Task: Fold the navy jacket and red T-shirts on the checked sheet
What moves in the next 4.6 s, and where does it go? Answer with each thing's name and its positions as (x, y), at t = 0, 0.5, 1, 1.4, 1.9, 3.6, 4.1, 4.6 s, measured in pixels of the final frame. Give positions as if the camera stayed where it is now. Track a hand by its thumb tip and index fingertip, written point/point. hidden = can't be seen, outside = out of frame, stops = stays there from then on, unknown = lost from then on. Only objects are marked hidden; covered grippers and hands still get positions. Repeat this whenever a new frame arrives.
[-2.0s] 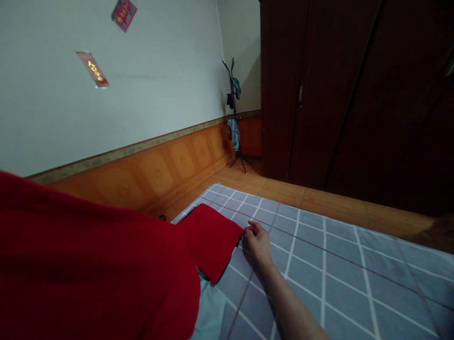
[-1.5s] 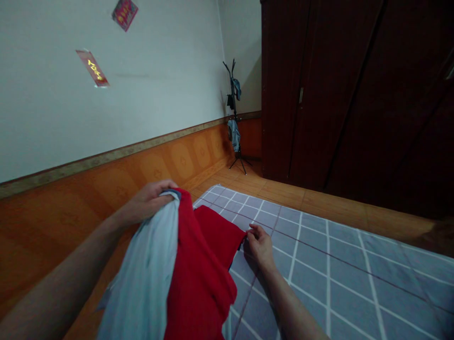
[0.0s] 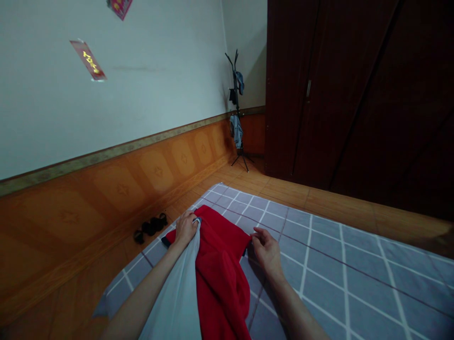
bundle of red, pale blue and orange clothes: (199, 279) (198, 279) (198, 278) (200, 280) (200, 281) hidden (183, 300) (196, 298)
navy shirt with light blue trim: hidden hidden hidden hidden hidden (226, 241) (232, 238) (241, 256)
right hand: (254, 236)/(252, 229) (254, 237)/(252, 229) (255, 237)/(252, 229) (252, 239)/(249, 229) (247, 242)/(239, 235) (260, 226)/(255, 223) (248, 261)/(248, 261) unknown

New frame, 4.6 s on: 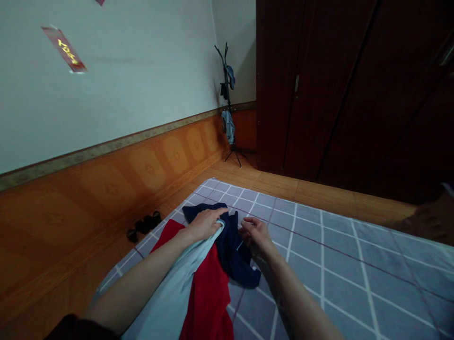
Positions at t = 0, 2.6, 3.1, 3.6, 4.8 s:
bundle of red, pale blue and orange clothes: (188, 283) (194, 244) (188, 213) (183, 187) (206, 255)
navy shirt with light blue trim: (231, 244) (193, 192) (174, 157) (153, 120) (192, 219)
left hand: (218, 224)/(230, 210) (154, 180)/(156, 174) unknown

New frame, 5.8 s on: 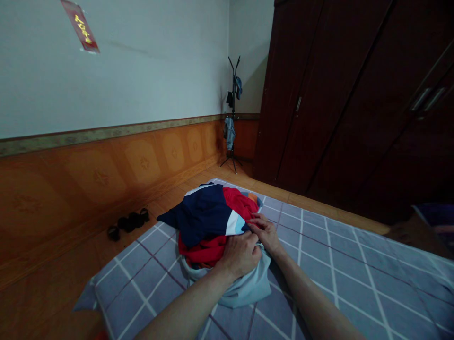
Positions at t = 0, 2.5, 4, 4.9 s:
bundle of red, pale blue and orange clothes: (220, 253) hidden (226, 226) (226, 226)
navy shirt with light blue trim: (204, 215) (336, 293) (348, 298) (337, 291)
right hand: (249, 222)/(247, 223) outside outside outside/(394, 339)

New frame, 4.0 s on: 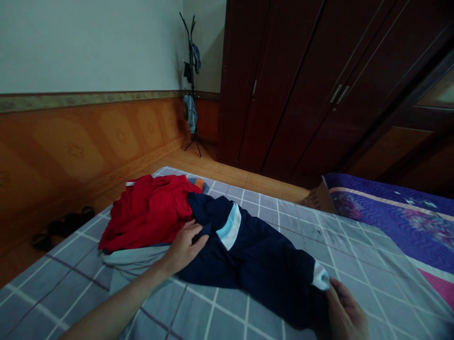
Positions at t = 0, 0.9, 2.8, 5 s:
navy shirt with light blue trim: (255, 257) (251, 252) (253, 284) hidden
left hand: (208, 235)/(208, 238) (206, 245)/(207, 241) (245, 243)/(256, 233) unknown
right hand: (320, 278)/(319, 274) (281, 295)/(281, 274) outside unknown

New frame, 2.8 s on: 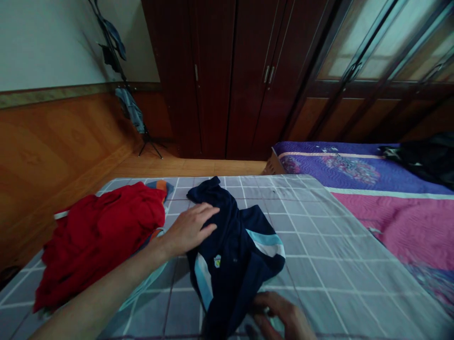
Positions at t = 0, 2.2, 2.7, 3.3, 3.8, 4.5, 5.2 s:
navy shirt with light blue trim: (231, 255) hidden (224, 245) (223, 250) (222, 236) (221, 228) (221, 233)

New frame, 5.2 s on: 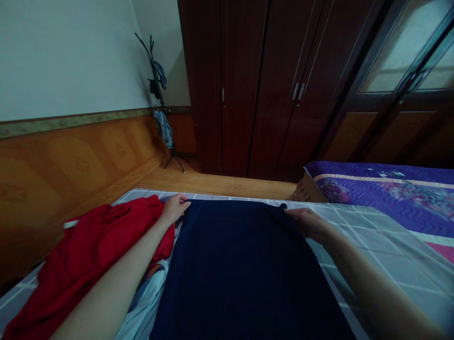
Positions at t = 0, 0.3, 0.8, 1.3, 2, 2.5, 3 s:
bundle of red, pale blue and orange clothes: (96, 264) (96, 264) (96, 264) (96, 264) (100, 268) (83, 290) (86, 286)
navy shirt with light blue trim: (241, 279) (240, 272) (240, 274) (240, 271) (243, 280) (244, 287) (242, 288)
left hand: (190, 203)/(188, 201) (187, 201)/(187, 202) (193, 206)/(185, 209) (188, 197)/(187, 197) (184, 245)/(184, 225) (123, 299)/(147, 273) (146, 274)/(171, 242)

